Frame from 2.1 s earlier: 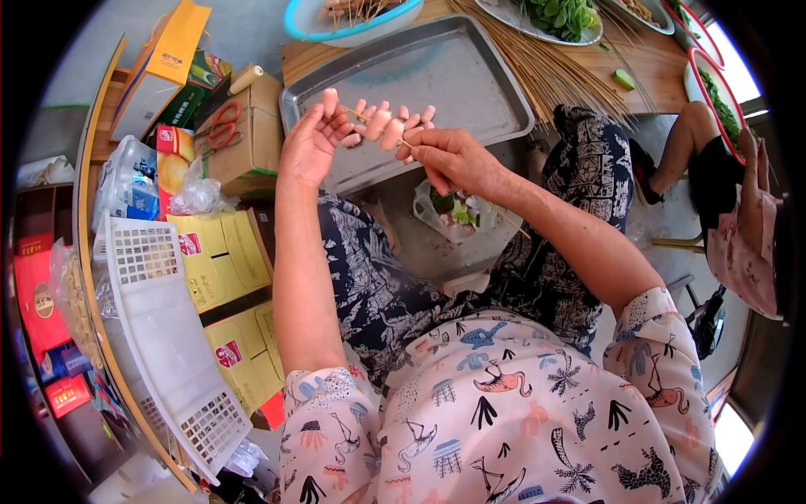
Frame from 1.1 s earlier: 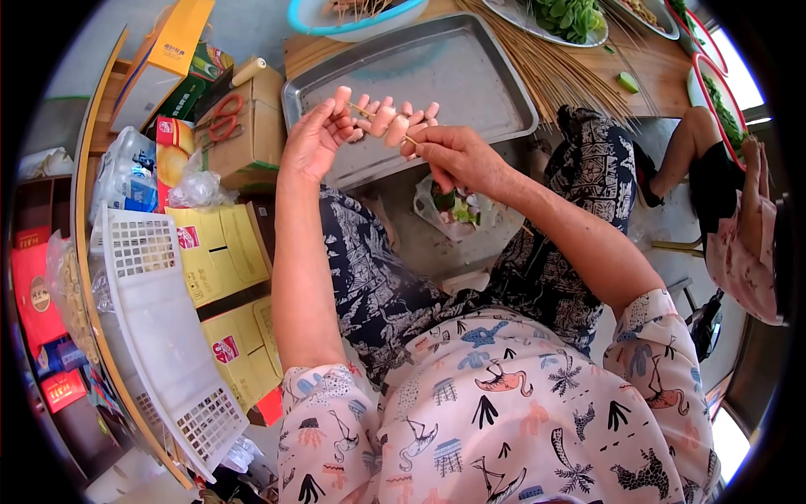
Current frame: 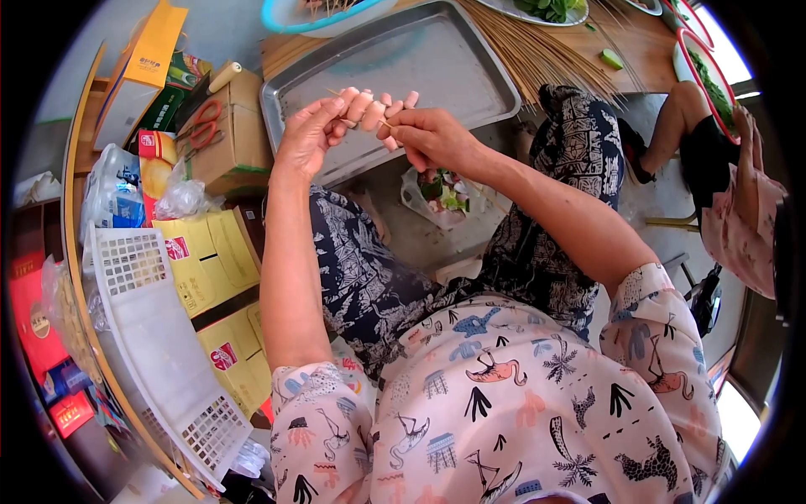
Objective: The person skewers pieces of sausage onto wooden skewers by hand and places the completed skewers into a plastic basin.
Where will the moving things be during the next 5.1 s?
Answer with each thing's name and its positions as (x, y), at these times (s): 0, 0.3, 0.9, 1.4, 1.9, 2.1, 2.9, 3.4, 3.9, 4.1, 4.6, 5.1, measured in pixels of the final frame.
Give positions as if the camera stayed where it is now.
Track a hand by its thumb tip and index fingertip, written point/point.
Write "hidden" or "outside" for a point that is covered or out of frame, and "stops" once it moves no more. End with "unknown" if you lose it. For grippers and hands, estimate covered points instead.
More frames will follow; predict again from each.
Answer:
wooden skewer with sausage pieces: (374, 117) (378, 112) (397, 103) (441, 66) (446, 69) (437, 77) (371, 120) (373, 122) (371, 121) (372, 122) (368, 120) (368, 115)
pink sausage piece: (346, 101) (346, 95) (357, 87) (408, 44) (410, 50) (400, 59) (343, 108) (344, 109) (343, 109) (344, 109) (342, 108) (344, 100)
pink sausage piece: hidden hidden hidden hidden hidden (346, 98) (313, 93) (313, 95) (314, 94) (316, 95) (329, 97) (333, 91)
left hand: (338, 100)/(345, 104) (351, 99)/(356, 93) (347, 76)/(354, 94) (380, 116)/(379, 116) (383, 123)/(377, 113) (349, 97)/(350, 93) (300, 97)/(310, 88) (301, 99)/(310, 89) (302, 98)/(310, 87) (305, 100)/(310, 89) (319, 100)/(318, 90) (333, 95)/(337, 87)
right hand: (396, 129)/(387, 138) (398, 125)/(388, 137) (406, 118)/(395, 131) (442, 85)/(429, 97) (446, 89)/(433, 100) (443, 97)/(429, 111) (399, 134)/(389, 148) (399, 135)/(389, 146) (397, 135)/(387, 146) (397, 136)/(387, 147) (395, 136)/(385, 145) (396, 131)/(384, 139)

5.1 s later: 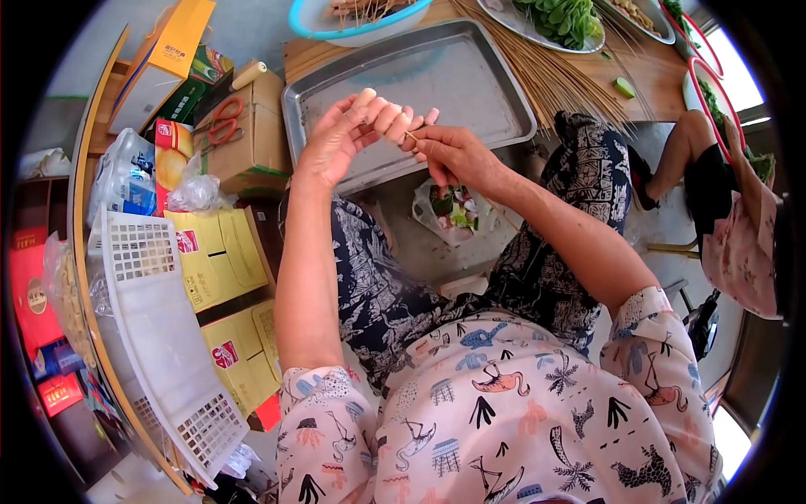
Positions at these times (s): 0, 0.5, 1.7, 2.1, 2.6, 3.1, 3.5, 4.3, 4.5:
wooden skewer with sausage pieces: (399, 129) (402, 125) (479, 62) (510, 33) outside outside outside hidden hidden
pink sausage piece: (374, 111) (374, 107) (458, 35) (484, 10) outside outside hidden hidden hidden
pink sausage piece: (364, 101) (365, 96) (456, 22) outside outside outside hidden hidden hidden
left hand: (365, 105)/(367, 97) (376, 105)/(375, 102) (485, 191)/(488, 185) (493, 176)/(494, 166) (315, 41)/(322, 38) (341, 21)/(345, 20) (333, 35)/(328, 30) (345, 152)/(341, 140) (349, 151)/(346, 140)
right hand: (422, 146)/(409, 152) (421, 140)/(409, 151) (472, 85)/(453, 87) (498, 80)/(475, 74) (511, 94)/(488, 96) (514, 106)/(493, 107) (509, 115)/(488, 119) (609, 97)/(604, 101) (598, 116)/(596, 115)

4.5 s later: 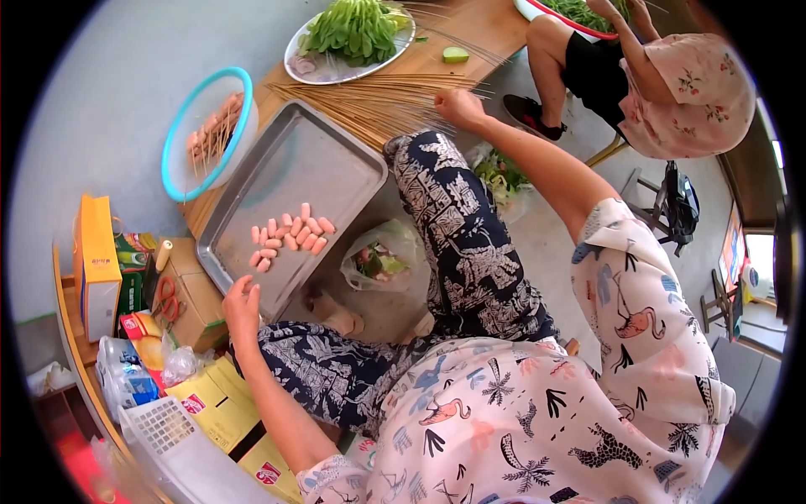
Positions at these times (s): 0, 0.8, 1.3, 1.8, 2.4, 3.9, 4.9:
wooden skewer: hidden (398, 91) (289, 197) (299, 199) (296, 185) (291, 237) (288, 259)
left hand: (255, 287)/(249, 278) (258, 277)/(254, 267) (191, 273)/(200, 251) (258, 224)/(263, 216) (296, 256)/(294, 250) (219, 255)/(221, 241) unknown
right hand: (439, 105)/(438, 105) (437, 99)/(437, 100) (339, 177)/(340, 170) (296, 200)/(295, 202) (295, 189)/(298, 193) (293, 242)/(292, 246) (286, 262)/(285, 270)

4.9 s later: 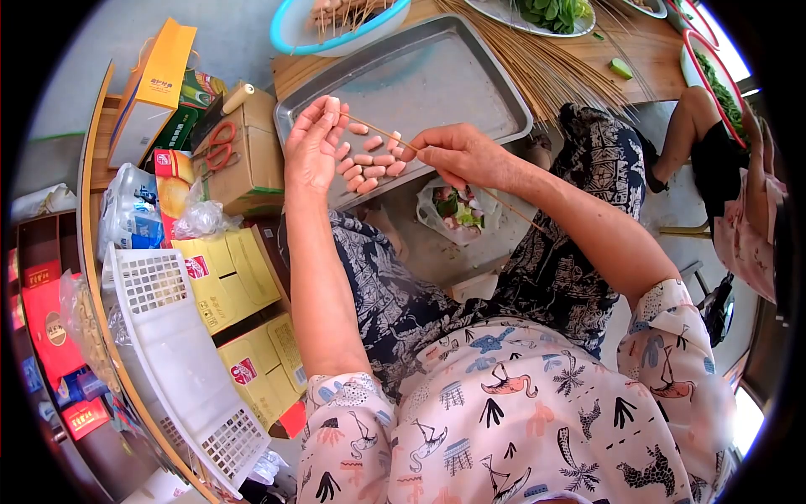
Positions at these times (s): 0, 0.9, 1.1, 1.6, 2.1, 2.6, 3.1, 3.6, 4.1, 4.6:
wooden skewer: (422, 152) (422, 154) (422, 154) (426, 155) (429, 139) (438, 135) (448, 130) (450, 133) (436, 146) (436, 148)
pink sausage piece: hidden (333, 110) (336, 110) (346, 113) (392, 112) (404, 108) (417, 102) (419, 111) (404, 130) (402, 132)
right hand: (421, 154)/(409, 163) (421, 155)/(409, 164) (422, 155)/(409, 164) (420, 153)/(410, 162) (420, 133)/(411, 140) (430, 132)/(422, 137) (444, 126)/(434, 130) (451, 135)/(439, 143) (438, 149)/(427, 156) (435, 151)/(425, 159)

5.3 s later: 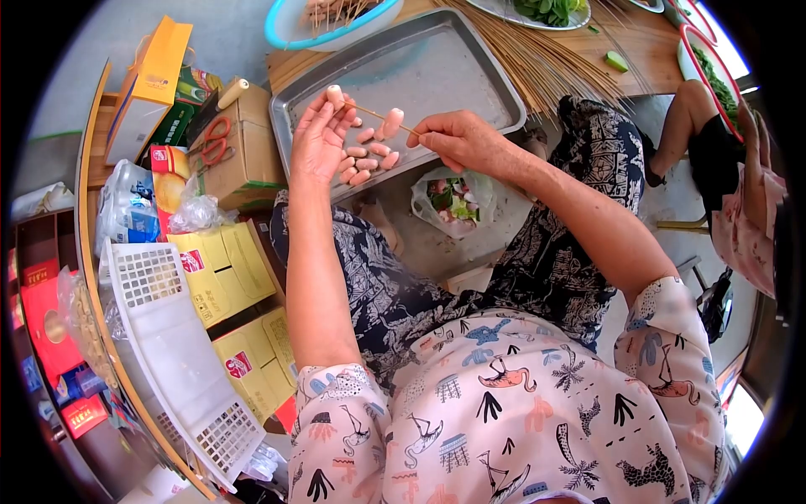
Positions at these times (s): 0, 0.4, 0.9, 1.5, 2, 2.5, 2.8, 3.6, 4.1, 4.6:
wooden skewer: (426, 139) (423, 137) (425, 139) (426, 129) (434, 120) (435, 131) (425, 134) (421, 139) stops
pink sausage piece: (392, 122) (392, 122) (390, 122) (397, 110) (407, 101) (403, 110) (395, 119) (391, 124) stops
pink sausage piece: (335, 97) (338, 98) (348, 101) (382, 100) (393, 91) (389, 101) (380, 111) (375, 116) stops
pink sausage piece: hidden hidden hidden hidden hidden (347, 108) (343, 106) (332, 103) stops
left hand: (329, 104)/(333, 91) (331, 105)/(336, 95) (342, 106)/(349, 98) (370, 104)/(375, 106) (384, 148)/(378, 142) (348, 111)/(353, 102) (341, 109)/(344, 100) (325, 105)/(326, 99) (314, 103)/(332, 105) (318, 102)/(335, 105)
right hand: (425, 141)/(416, 148) (424, 139)/(414, 147) (424, 139)/(413, 147) (424, 127)/(414, 136) (436, 121)/(425, 129) (434, 130)/(425, 139) (426, 136)/(418, 145) (421, 141)/(414, 150) stops

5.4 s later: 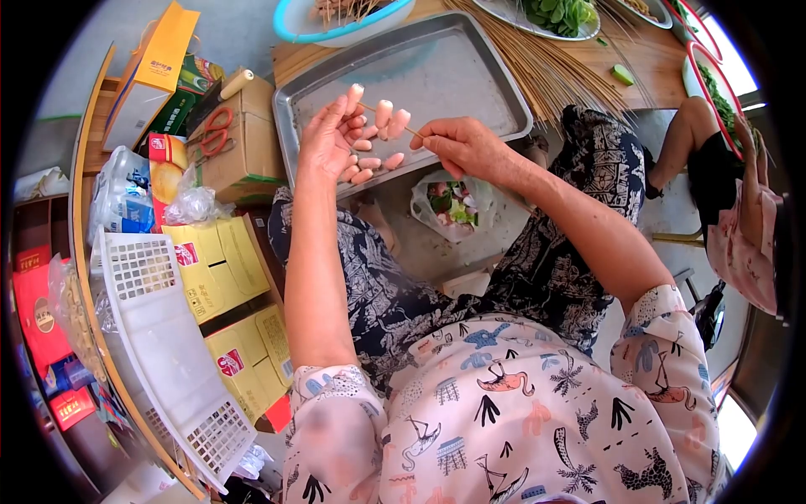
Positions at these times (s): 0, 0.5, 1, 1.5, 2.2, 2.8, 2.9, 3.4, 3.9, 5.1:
wooden skewer: (428, 140) (429, 136) (430, 132) (434, 134) (457, 121) (464, 128) (461, 130) (440, 144) (434, 145) (433, 144)
pink sausage piece: (398, 123) (398, 118) (402, 116) (411, 119) (436, 105) (440, 107) (437, 111) (414, 130) (408, 132) (406, 129)
pink sausage piece: (383, 115) (384, 107) (390, 107) (397, 112) (423, 94) (427, 95) (425, 100) (402, 121) (395, 124) (392, 121)
pink sausage piece: (354, 98) (373, 97) (378, 97) (385, 103) (412, 85) (417, 86) (413, 90) (389, 113) (383, 116) (379, 112)
pink sausage piece: hidden hidden hidden hidden (396, 161) (394, 119) (374, 104) (346, 99) (344, 99) (354, 98)
left hand: (341, 96)/(351, 101) (368, 93)/(375, 111) (381, 106)/(383, 98) (373, 98)/(385, 103) (379, 121)/(382, 119) (395, 126)/(388, 124) (374, 108)/(376, 109) (334, 101)/(347, 97) (338, 103)/(346, 94) (349, 100)/(357, 94)
right hand: (429, 141)/(422, 152) (428, 138)/(419, 147) (428, 132)/(419, 142) (431, 135)/(424, 145) (452, 123)/(442, 131) (460, 124)/(449, 134) (458, 128)/(447, 138) (439, 145)/(431, 155) (433, 146)/(424, 157) (430, 144)/(421, 154)

